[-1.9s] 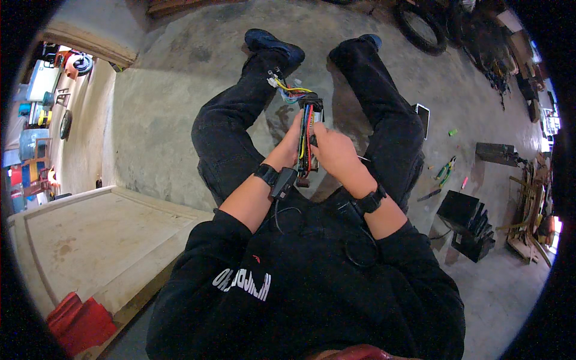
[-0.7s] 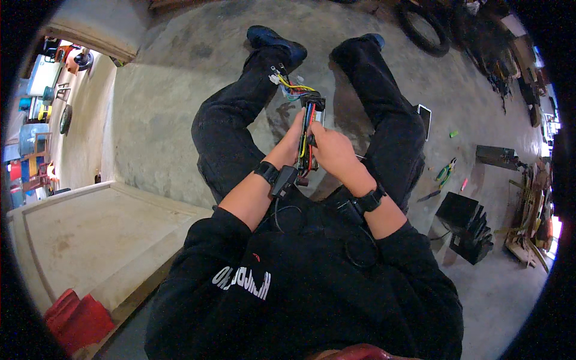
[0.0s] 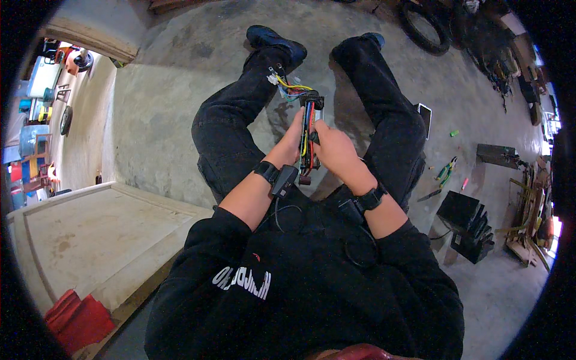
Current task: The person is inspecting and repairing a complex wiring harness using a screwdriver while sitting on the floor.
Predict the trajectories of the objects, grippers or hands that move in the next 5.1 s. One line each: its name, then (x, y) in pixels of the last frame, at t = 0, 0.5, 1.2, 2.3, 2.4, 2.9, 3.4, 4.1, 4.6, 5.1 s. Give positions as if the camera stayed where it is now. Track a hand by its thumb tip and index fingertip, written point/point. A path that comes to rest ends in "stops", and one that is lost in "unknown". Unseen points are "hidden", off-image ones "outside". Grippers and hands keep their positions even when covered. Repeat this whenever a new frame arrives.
green-handled screwdriver: (330, 144) (331, 143) (330, 144) (335, 140) (329, 140) (337, 120) (357, 120) (337, 118) (338, 118) (329, 118)
left hand: (302, 108)/(323, 126) (304, 108)/(320, 124) (303, 107)/(322, 121) (297, 99)/(314, 113) (298, 101)/(318, 114) (298, 101)/(318, 112) (310, 100)/(330, 114) (304, 104)/(324, 117) stops
right hand: (315, 144)/(318, 131) (316, 144)/(319, 129) (313, 145)/(320, 129) (321, 139)/(322, 146) (319, 140)/(320, 146) (328, 115)/(332, 114) (354, 114)/(380, 94) (330, 119)/(354, 94) (331, 118)/(356, 93) (324, 121)/(345, 94)

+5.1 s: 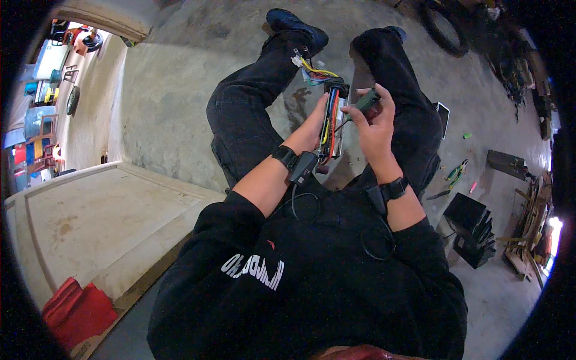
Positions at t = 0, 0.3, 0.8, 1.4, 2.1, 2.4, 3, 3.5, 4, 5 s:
green-handled screwdriver: (356, 108) (354, 112) (352, 115) stops
right hand: (351, 111)/(374, 86) (350, 110)/(364, 86) (356, 107)/(362, 92) (356, 110)/(355, 93) (354, 112)/(353, 98) (356, 113)/(354, 97) (349, 117)/(347, 100) (354, 114)/(352, 97) stops

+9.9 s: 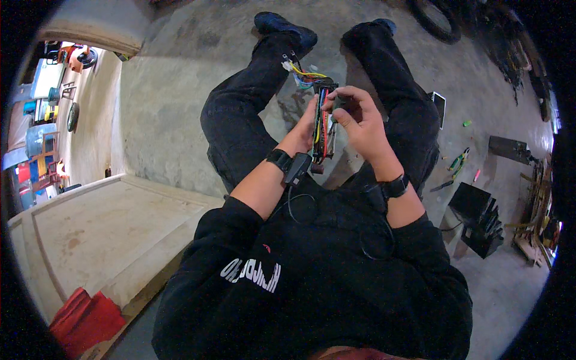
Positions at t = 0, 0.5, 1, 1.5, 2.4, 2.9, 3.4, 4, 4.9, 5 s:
green-handled screwdriver: (337, 113) (351, 106) (377, 71) (360, 90) (354, 99) (371, 60) (352, 108) (350, 112) (333, 115) (335, 114)
left hand: (317, 93)/(338, 98) (319, 90)/(343, 100) (315, 91)/(336, 103) (311, 87)/(331, 98) (314, 88)/(335, 101) (317, 89)/(339, 101) (314, 86)/(349, 98) (318, 87)/(352, 100) (322, 90)/(348, 97) (321, 91)/(347, 99)
right hand: (335, 113)/(337, 92) (354, 103)/(361, 80) (383, 59)/(396, 42) (357, 81)/(366, 74) (355, 89)/(364, 85) (384, 45)/(394, 38) (363, 100)/(372, 80) (358, 101)/(367, 82) (338, 110)/(338, 89) (340, 109)/(340, 91)

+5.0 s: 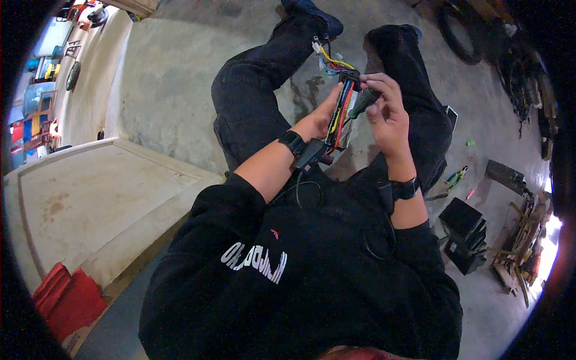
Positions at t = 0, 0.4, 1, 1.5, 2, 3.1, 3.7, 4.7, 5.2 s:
right hand: (365, 102)/(367, 84) (367, 102)/(368, 86) (364, 104)/(366, 88) (367, 103)/(366, 90) (364, 107)/(363, 89) (368, 106)/(368, 90) (370, 104)/(367, 88) (361, 108)/(358, 95) (367, 102)/(377, 74)

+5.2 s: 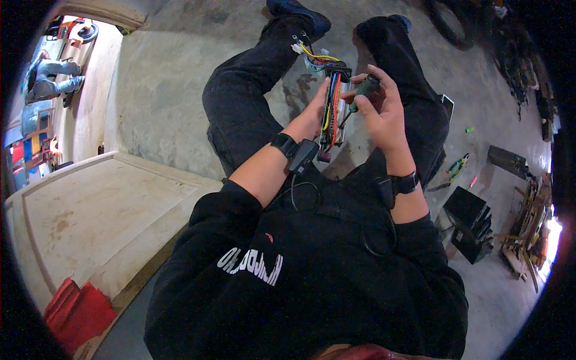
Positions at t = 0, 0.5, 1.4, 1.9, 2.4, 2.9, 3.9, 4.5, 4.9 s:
controller circuit board with colored wiring harness: (335, 108) (335, 107) (331, 108) (332, 108) (332, 106) (336, 105) (323, 93) (343, 97) (353, 101)
green-handled screwdriver: (358, 99) (380, 86) (361, 90) (362, 90) (382, 60) (398, 111) (373, 97) (349, 63) (383, 76)
left hand: (328, 73)/(357, 84) (328, 77)/(349, 91) (322, 73)/(342, 88) (322, 74)/(341, 87) (323, 72)/(346, 87) (324, 68)/(348, 81) (303, 63)/(325, 67) (349, 87)/(331, 75) (365, 111)/(346, 78)
right hand: (356, 98)/(365, 69) (391, 75)/(405, 56) (361, 82)/(372, 79) (363, 82)/(375, 79) (400, 47)/(406, 45) (401, 82)/(398, 81) (363, 92)/(366, 83) (351, 81)/(349, 45) (364, 84)/(370, 64)

